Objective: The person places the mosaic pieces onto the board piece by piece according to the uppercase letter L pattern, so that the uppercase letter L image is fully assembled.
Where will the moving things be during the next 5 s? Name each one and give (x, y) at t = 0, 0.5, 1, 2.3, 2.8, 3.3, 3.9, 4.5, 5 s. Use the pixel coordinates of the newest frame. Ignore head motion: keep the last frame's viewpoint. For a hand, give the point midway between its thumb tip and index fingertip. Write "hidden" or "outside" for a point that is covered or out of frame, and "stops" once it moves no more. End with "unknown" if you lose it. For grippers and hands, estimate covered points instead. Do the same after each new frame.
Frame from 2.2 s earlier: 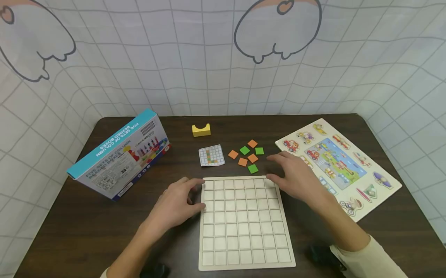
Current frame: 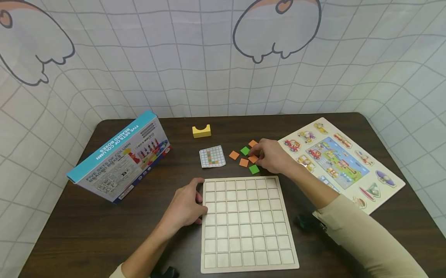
orange square mosaic tile: (254, 159) (253, 159) (254, 157) (251, 167) (246, 175) (239, 185) (232, 193) stops
right hand: (251, 159) (249, 159) (252, 157) (248, 168) (244, 175) (237, 185) (231, 193) stops

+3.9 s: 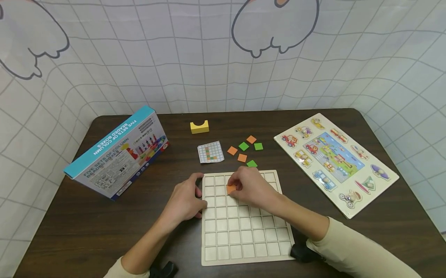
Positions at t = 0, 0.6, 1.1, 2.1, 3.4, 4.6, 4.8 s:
right hand: (230, 188) (230, 188) (230, 188) (231, 186) (250, 164) stops

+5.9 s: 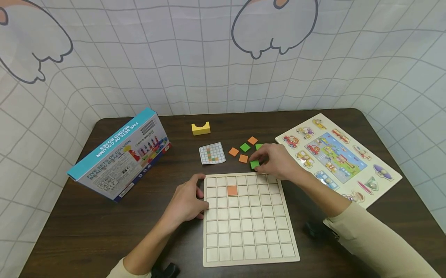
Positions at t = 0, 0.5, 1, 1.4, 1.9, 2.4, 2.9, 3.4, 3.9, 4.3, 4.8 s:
green square mosaic tile: (255, 164) (254, 167) (249, 176) (244, 184) (238, 194) (235, 199) stops
right hand: (251, 165) (250, 168) (246, 176) (241, 184) (235, 193) (234, 199) (233, 200) (233, 200) (232, 199) (233, 196) (237, 184)

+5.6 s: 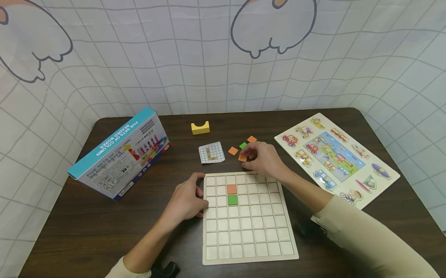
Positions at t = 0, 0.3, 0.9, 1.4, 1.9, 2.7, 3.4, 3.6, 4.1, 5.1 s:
orange square mosaic tile: (242, 158) (242, 158) (243, 158) (243, 158) (243, 158) (246, 163) (244, 174) (243, 178) (240, 190) (234, 210)
right hand: (241, 160) (240, 159) (239, 159) (239, 159) (239, 158) (242, 164) (240, 175) (240, 178) (237, 190) (232, 209)

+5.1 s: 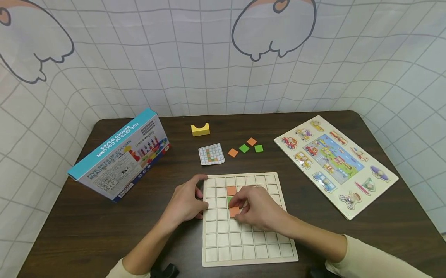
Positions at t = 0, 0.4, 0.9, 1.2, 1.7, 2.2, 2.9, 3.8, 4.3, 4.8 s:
right hand: (232, 210) (232, 211) (232, 211) (232, 209) (234, 202) (240, 190) (250, 170) (256, 153) (256, 149) (255, 148)

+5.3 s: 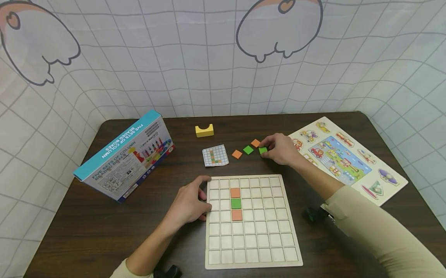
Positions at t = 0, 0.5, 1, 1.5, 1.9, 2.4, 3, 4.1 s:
green square mosaic tile: (263, 151) (263, 151) (264, 152) (265, 154) (266, 156) (265, 158) (264, 159) (259, 168)
right hand: (259, 150) (259, 150) (259, 152) (261, 154) (261, 156) (262, 158) (262, 159) (257, 169)

